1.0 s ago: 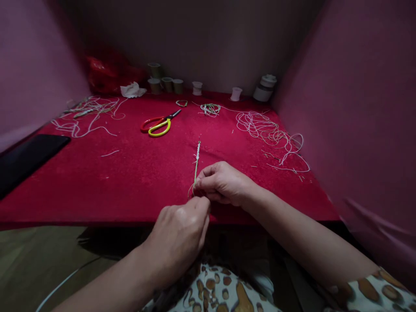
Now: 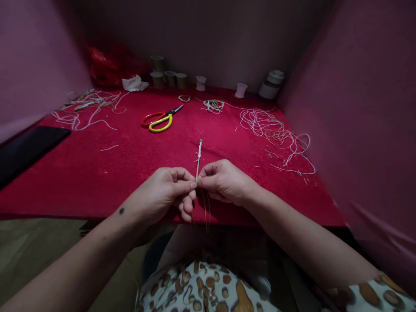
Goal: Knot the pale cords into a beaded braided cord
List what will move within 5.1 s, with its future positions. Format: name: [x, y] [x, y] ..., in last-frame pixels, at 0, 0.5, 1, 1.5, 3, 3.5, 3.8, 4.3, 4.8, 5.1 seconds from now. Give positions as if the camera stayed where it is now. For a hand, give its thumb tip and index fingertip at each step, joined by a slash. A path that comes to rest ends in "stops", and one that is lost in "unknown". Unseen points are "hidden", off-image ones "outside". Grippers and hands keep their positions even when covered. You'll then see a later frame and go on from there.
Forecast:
left hand: [202, 184]/[196, 189] [201, 182]/[194, 192] [202, 183]/[198, 192] [203, 181]/[198, 191] [203, 181]/[198, 190] [200, 182]/[197, 189] [198, 184]/[195, 193] [198, 197]/[198, 205] [213, 251]/[209, 266] [194, 179]/[196, 185]
right hand: [196, 183]/[202, 185] [199, 185]/[202, 187] [202, 208]/[199, 217] [208, 195]/[204, 196] [198, 184]/[204, 189] [197, 185]/[207, 188] [196, 186]/[204, 189] stops

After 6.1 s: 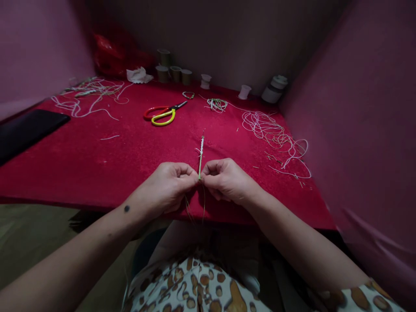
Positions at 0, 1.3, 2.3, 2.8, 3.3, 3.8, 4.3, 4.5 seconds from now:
left hand: [202, 179]/[196, 182] [201, 179]/[194, 182] [193, 183]/[194, 189] [194, 179]/[193, 183] [194, 178]/[196, 185] [200, 179]/[195, 190] stops
right hand: [203, 182]/[204, 182] [194, 180]/[199, 186] [198, 182]/[207, 180] [197, 180]/[207, 180] stops

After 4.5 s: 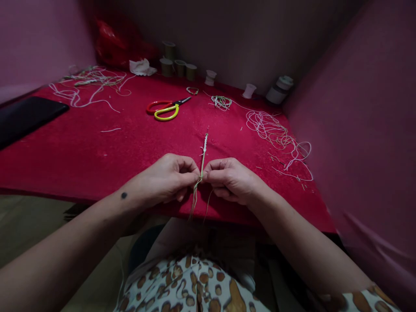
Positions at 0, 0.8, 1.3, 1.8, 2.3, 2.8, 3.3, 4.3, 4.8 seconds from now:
left hand: [202, 175]/[198, 182] [190, 181]/[193, 182] [201, 201]/[203, 207] [215, 232]/[204, 243] [204, 180]/[197, 184] [203, 177]/[197, 184] [206, 179]/[203, 189] [205, 177]/[197, 180] [205, 177]/[195, 180]
right hand: [199, 177]/[211, 179] [201, 179]/[210, 179] [200, 178]/[204, 180] [201, 179]/[205, 182] [200, 180]/[206, 182] [201, 179]/[208, 180] [205, 201]/[205, 214] [203, 184]/[198, 186] [195, 178]/[205, 179]

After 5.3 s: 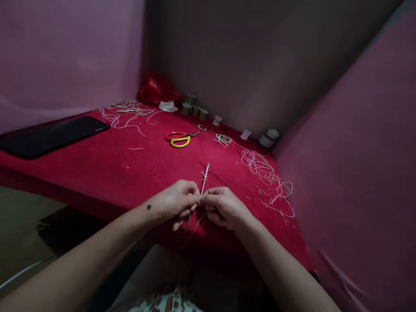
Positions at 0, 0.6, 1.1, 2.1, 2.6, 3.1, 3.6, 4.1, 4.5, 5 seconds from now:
left hand: [202, 199]/[198, 200] [201, 197]/[195, 204] [199, 193]/[195, 203] [197, 203]/[193, 207] unknown

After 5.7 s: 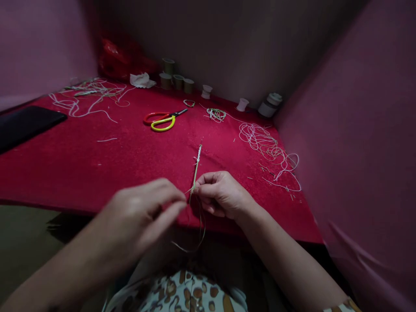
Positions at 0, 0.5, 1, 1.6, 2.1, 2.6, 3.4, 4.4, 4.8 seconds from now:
left hand: [187, 206]/[189, 209] [199, 191]/[192, 196] [200, 186]/[189, 200] [200, 184]/[195, 199] [201, 185]/[191, 191] [198, 187]/[188, 198] [194, 190]/[190, 200] [199, 233]/[193, 244] [198, 192]/[194, 194]
right hand: [192, 191]/[199, 192] [195, 192]/[199, 192] [199, 195]/[199, 195] [197, 232]/[192, 233] [205, 208]/[201, 199] [191, 189]/[198, 194] [192, 190]/[200, 193] stops

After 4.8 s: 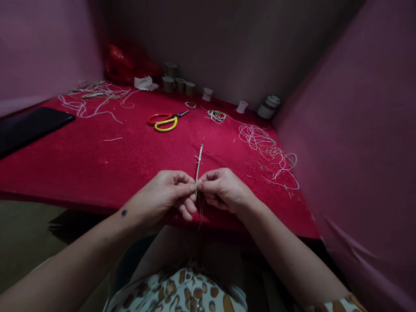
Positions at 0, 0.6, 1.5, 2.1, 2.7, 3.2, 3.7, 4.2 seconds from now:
left hand: [200, 188]/[196, 190] [201, 190]/[197, 197] [200, 187]/[194, 196] [199, 186]/[193, 194] [200, 184]/[193, 193] [197, 185]/[192, 193] stops
right hand: [196, 188]/[201, 190] [196, 188]/[200, 189] [202, 195]/[201, 201] [184, 255]/[182, 261] [197, 192]/[195, 190] [192, 187]/[201, 193] [192, 188]/[201, 190] [194, 189]/[200, 190]

